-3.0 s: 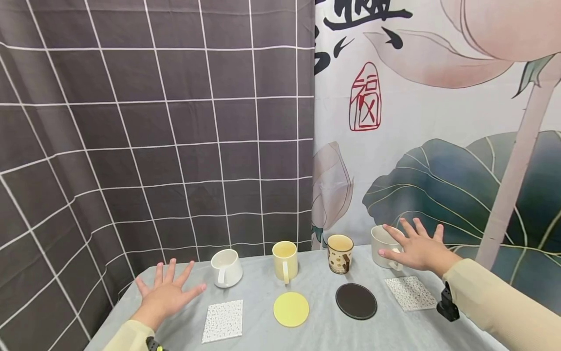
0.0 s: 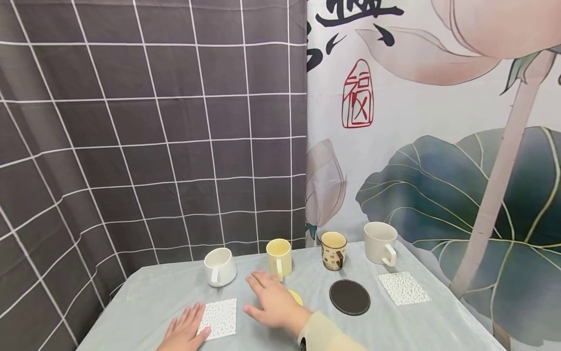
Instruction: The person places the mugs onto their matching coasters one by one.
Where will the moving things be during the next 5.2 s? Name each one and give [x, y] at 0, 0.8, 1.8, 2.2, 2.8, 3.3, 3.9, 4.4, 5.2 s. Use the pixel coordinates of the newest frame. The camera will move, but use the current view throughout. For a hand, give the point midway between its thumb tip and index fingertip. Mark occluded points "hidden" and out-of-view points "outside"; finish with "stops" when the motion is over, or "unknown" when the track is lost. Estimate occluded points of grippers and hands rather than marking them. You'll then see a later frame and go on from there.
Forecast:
left hand: [209, 320] [210, 319] [212, 317] [211, 317] [206, 281] [210, 270] [222, 273] stops
right hand: [249, 293] [235, 326] unknown

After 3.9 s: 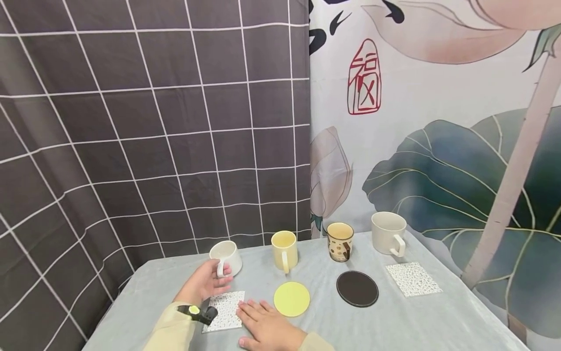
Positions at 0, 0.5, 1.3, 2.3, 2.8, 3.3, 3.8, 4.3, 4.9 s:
white tapered mug: [225, 259] [225, 259] [226, 259] [227, 260] [223, 264] [220, 275] [220, 284] [221, 290] [219, 294]
left hand: [227, 266] [229, 268] [226, 267] [228, 267] [225, 273] [220, 287] [221, 298] [221, 306] [222, 310]

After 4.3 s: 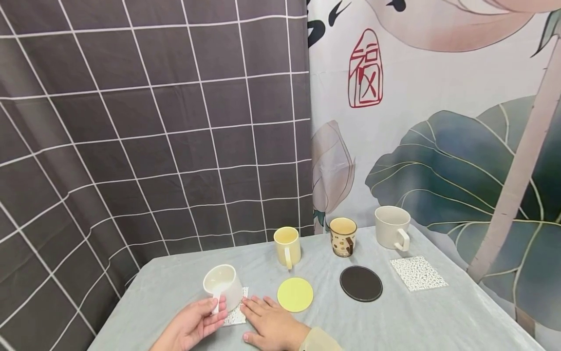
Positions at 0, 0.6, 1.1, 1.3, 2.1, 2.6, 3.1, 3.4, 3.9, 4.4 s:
left hand: [224, 303] [225, 307] [221, 311] [209, 308] [211, 308] stops
right hand: [244, 324] [243, 323] [244, 322] [244, 319] [241, 307] stops

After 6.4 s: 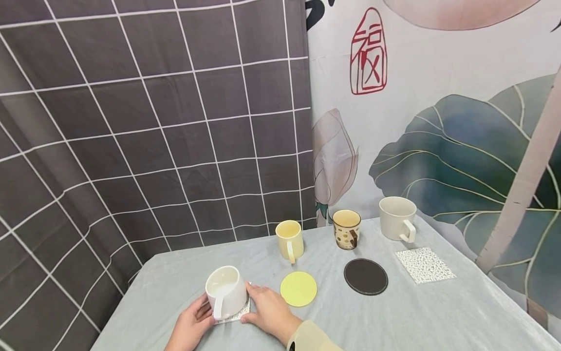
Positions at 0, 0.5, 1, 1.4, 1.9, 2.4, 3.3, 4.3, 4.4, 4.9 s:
right hand: [245, 304] [245, 305] [246, 302] [246, 300] [244, 298] [245, 298] [245, 299] [290, 282] [296, 282] [309, 285]

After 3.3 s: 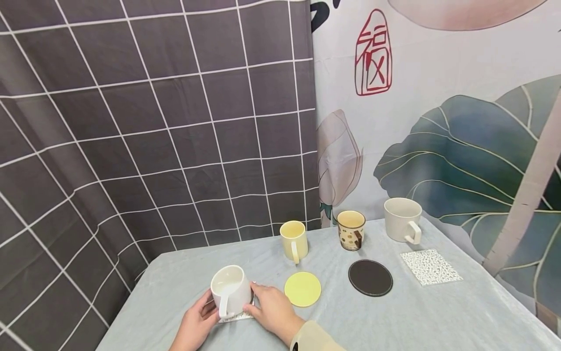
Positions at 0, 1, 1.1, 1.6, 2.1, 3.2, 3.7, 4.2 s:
left hand: [221, 301] [220, 301] [220, 301] [221, 300] [221, 299] [205, 282] [232, 260] [274, 264]
right hand: [249, 298] [294, 282] [300, 282] [314, 285] stops

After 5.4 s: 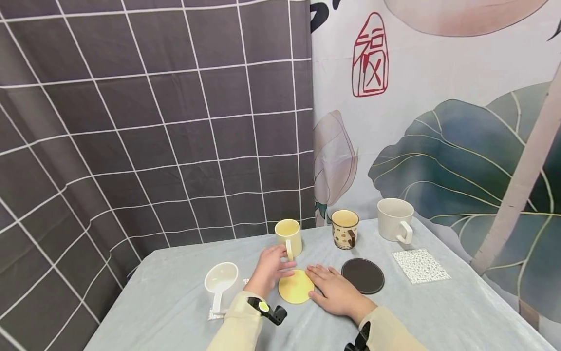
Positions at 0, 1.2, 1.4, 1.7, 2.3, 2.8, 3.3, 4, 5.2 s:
yellow mug: [288, 238] [289, 238] [289, 238] [288, 237] [288, 237] [289, 238] [289, 238] [291, 256] [295, 269]
left hand: [290, 249] [300, 245] [299, 246] [299, 245] [297, 245] [297, 245] [298, 248] [301, 268] [308, 284]

